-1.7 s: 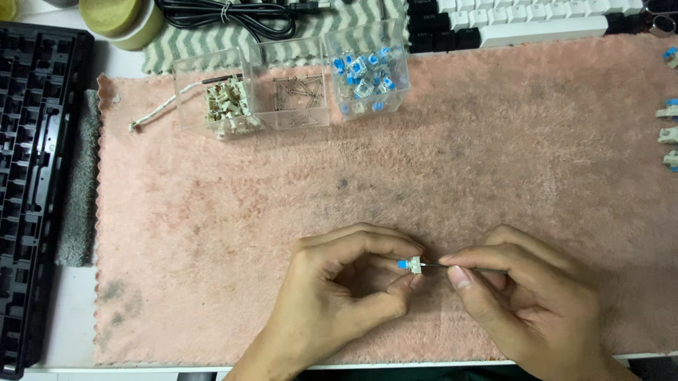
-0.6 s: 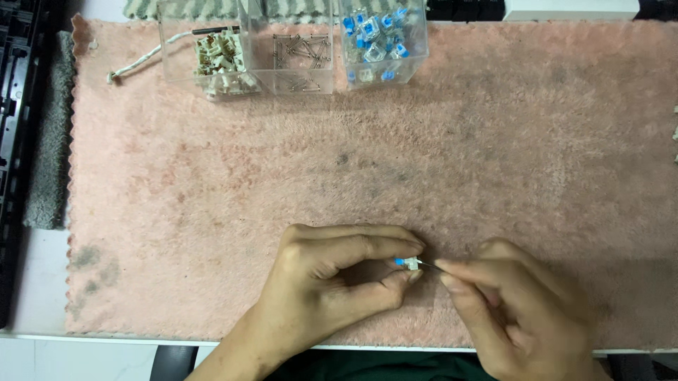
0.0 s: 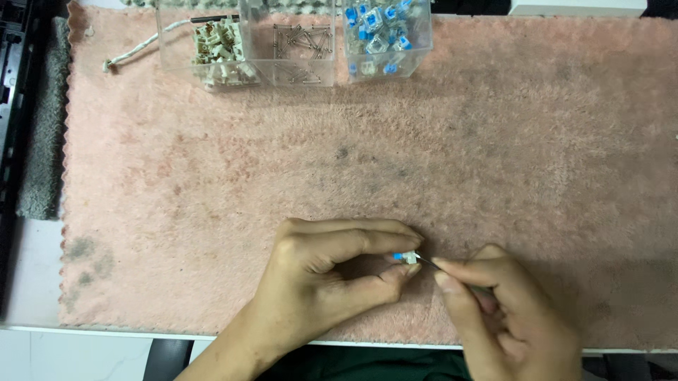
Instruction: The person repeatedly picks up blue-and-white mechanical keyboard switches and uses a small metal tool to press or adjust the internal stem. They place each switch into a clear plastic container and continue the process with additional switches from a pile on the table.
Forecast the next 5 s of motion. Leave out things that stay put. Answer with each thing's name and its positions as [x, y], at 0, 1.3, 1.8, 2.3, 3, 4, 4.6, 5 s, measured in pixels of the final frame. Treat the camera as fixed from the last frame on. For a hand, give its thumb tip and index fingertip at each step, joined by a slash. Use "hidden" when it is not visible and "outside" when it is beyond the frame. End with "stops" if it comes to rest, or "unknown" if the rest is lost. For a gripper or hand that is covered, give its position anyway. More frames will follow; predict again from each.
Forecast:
small metal pry tool: [434, 267] [432, 265] [451, 271] [434, 268] [474, 268] [454, 273] [446, 279] [439, 290]
blue-and-white keyboard switch: [407, 257] [405, 265] [407, 268] [408, 268] [418, 274] [420, 264] [415, 268] [416, 277]
left hand: [413, 275]/[414, 247] [411, 281]/[415, 256] [413, 283]/[418, 260] [411, 283]/[420, 261] [417, 296]/[432, 267] [421, 278]/[439, 258] [417, 289]/[431, 261] [419, 289]/[435, 283]
right hand: [441, 282]/[430, 273] [458, 283]/[437, 260] [451, 284]/[438, 279] [452, 279]/[433, 270] [463, 278]/[445, 275] [469, 285]/[448, 270] [457, 288]/[442, 265] [462, 291]/[441, 282]

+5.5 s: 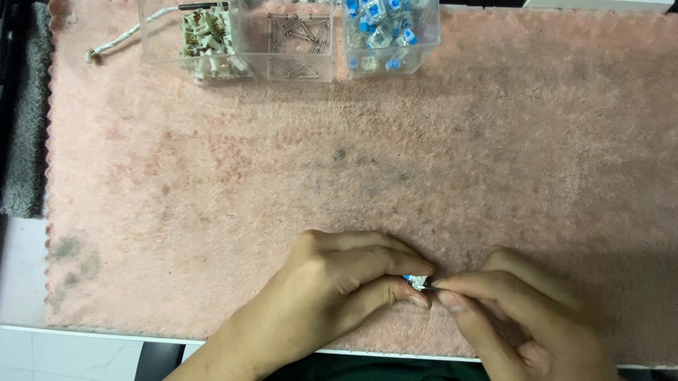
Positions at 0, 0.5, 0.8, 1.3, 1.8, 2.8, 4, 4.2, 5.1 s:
small metal pry tool: [436, 288] [436, 289] [439, 291] [439, 279] [435, 289] [479, 206] [416, 262] [408, 258] [416, 246]
blue-and-white keyboard switch: [416, 280] [414, 278] [415, 284] [413, 283] [413, 290] [430, 282] [264, 173] [264, 164] [252, 179]
white switch bottom housing: hidden hidden hidden hidden hidden hidden [440, 268] [427, 264] hidden
left hand: [421, 300]/[434, 279] [428, 302]/[432, 283] [427, 311]/[429, 287] [431, 317]/[430, 282] [433, 320]/[434, 298] [448, 324]/[455, 268] [268, 185]/[278, 156] [269, 184]/[281, 154] [262, 190]/[268, 174]
right hand: [444, 302]/[429, 291] [453, 286]/[443, 292] [457, 306]/[444, 294] [450, 294]/[443, 290] [459, 301]/[439, 295] [483, 238]/[458, 215] [411, 278]/[401, 266] [407, 274]/[401, 261] outside

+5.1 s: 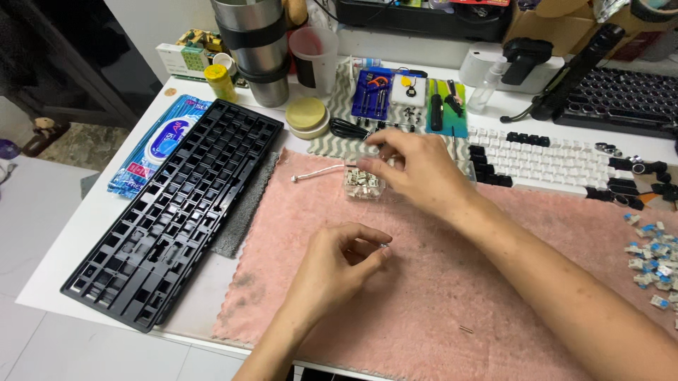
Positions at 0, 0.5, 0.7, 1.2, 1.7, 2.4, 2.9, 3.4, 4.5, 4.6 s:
small metal pry tool: [465, 318] [467, 314] [471, 319] hidden hidden hidden hidden [473, 305] [469, 314] [468, 314]
blue-and-white keyboard switch: [385, 247] [397, 213] [446, 172] hidden hidden hidden hidden hidden hidden hidden
blue-and-white keyboard switch: hidden hidden hidden hidden hidden [616, 235] [468, 287] [461, 285] [461, 296] [460, 297]
left hand: [391, 252]/[392, 246] [399, 219]/[405, 201] [444, 176]/[454, 163] [383, 206]/[391, 192] [403, 288]/[412, 277] [527, 302]/[529, 293] [467, 298]/[466, 275] [465, 299]/[469, 275] [466, 304]/[472, 293] [466, 304]/[470, 294]
right hand: [358, 166]/[363, 143] [463, 342]/[467, 324] [462, 335]/[469, 332] [431, 218]/[424, 220] [606, 212]/[591, 202] [620, 243]/[618, 241] [477, 320]/[472, 272] [489, 316]/[475, 296] [479, 320]/[470, 312] [479, 319]/[468, 311]

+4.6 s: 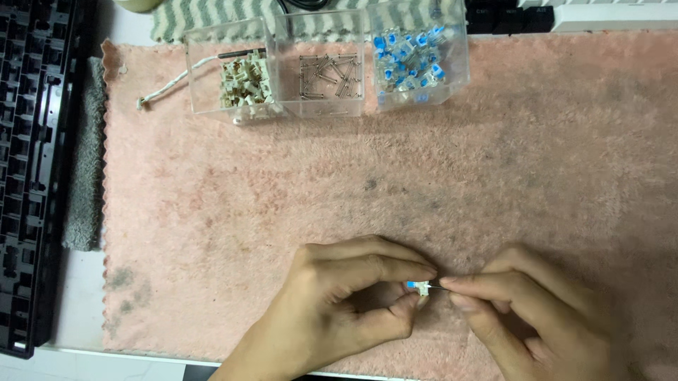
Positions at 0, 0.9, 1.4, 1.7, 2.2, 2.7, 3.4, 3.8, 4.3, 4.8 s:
small metal pry tool: [440, 287] [467, 281] [475, 303] [472, 313] [464, 316] [453, 326] [446, 303] [493, 289] [468, 304] [482, 296]
blue-and-white keyboard switch: [418, 287] [417, 279] [437, 306] [434, 303] [438, 310] [438, 317] [433, 307] [423, 285] [431, 309] [437, 305]
left hand: [427, 300]/[436, 279] [420, 296]/[435, 272] [421, 317]/[437, 303] [429, 334]/[434, 279] [433, 345]/[439, 271] [429, 332]/[442, 252] [435, 328]/[432, 235] [428, 314]/[435, 260] [429, 332]/[445, 288] [431, 323]/[452, 290]
right hand: [456, 295]/[440, 283] [483, 286]/[469, 278] [502, 318]/[481, 296] [489, 329]/[479, 309] [481, 326]/[467, 307] [474, 324]/[463, 324] [453, 316]/[451, 295] [504, 292]/[492, 280] [448, 305]/[450, 296] [464, 298]/[461, 292]

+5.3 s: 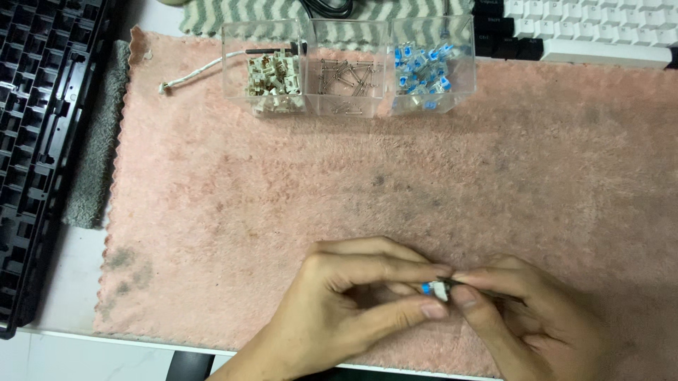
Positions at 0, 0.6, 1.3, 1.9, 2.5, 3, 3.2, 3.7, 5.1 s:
small metal pry tool: [468, 287] [451, 297] [446, 300] [443, 299] [457, 288] [449, 295] [449, 295] [481, 289] [448, 312]
blue-and-white keyboard switch: [435, 289] [430, 286] [428, 289] [429, 296] [429, 296] [422, 300] [422, 301] [432, 285] [431, 311]
left hand: [442, 315]/[448, 273] [438, 301]/[445, 276] [436, 307]/[447, 285] [433, 309]/[444, 292] [438, 314]/[440, 295] [432, 315]/[439, 302] [430, 316]/[442, 302] [436, 312]/[446, 272] [426, 307]/[445, 300]
right hand: [458, 289]/[456, 283] [461, 310]/[453, 286] [459, 310]/[445, 293] [473, 300]/[460, 303] [469, 297]/[456, 285] [459, 304]/[453, 298] [466, 301]/[456, 295] [489, 304]/[479, 286] [462, 318]/[448, 314]

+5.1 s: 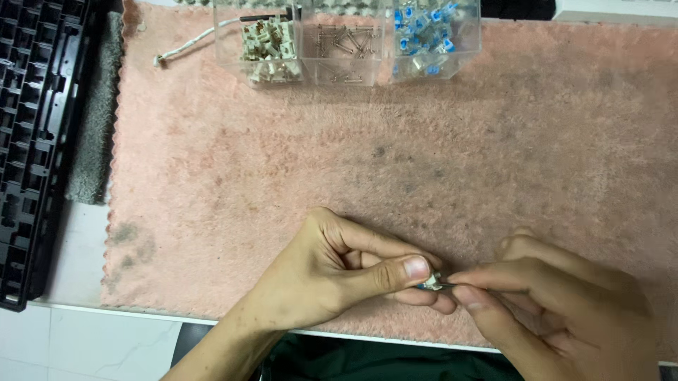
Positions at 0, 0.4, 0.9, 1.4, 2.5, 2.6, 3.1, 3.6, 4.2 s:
small metal pry tool: [449, 285] [453, 290] [471, 285] [453, 278] [484, 272] [485, 274] [490, 273] [493, 279] [466, 273]
blue-and-white keyboard switch: [430, 282] [438, 290] [443, 302] hidden [445, 278] [447, 282] [447, 277] [448, 288] [427, 283]
left hand: [424, 277]/[445, 270] [436, 284]/[453, 285] [445, 299]/[463, 285] [438, 275]/[447, 264] [450, 274]/[462, 269] [450, 277]/[463, 272] [445, 271]/[461, 260] [446, 281]/[459, 274] [426, 273]/[439, 268]
right hand: [463, 291]/[449, 286] [477, 303]/[454, 295] [473, 295]/[470, 298] [466, 293]/[457, 277] [481, 282]/[477, 287] [483, 282]/[476, 291] [483, 281]/[476, 285] [485, 291]/[474, 295] [462, 285]/[463, 286]

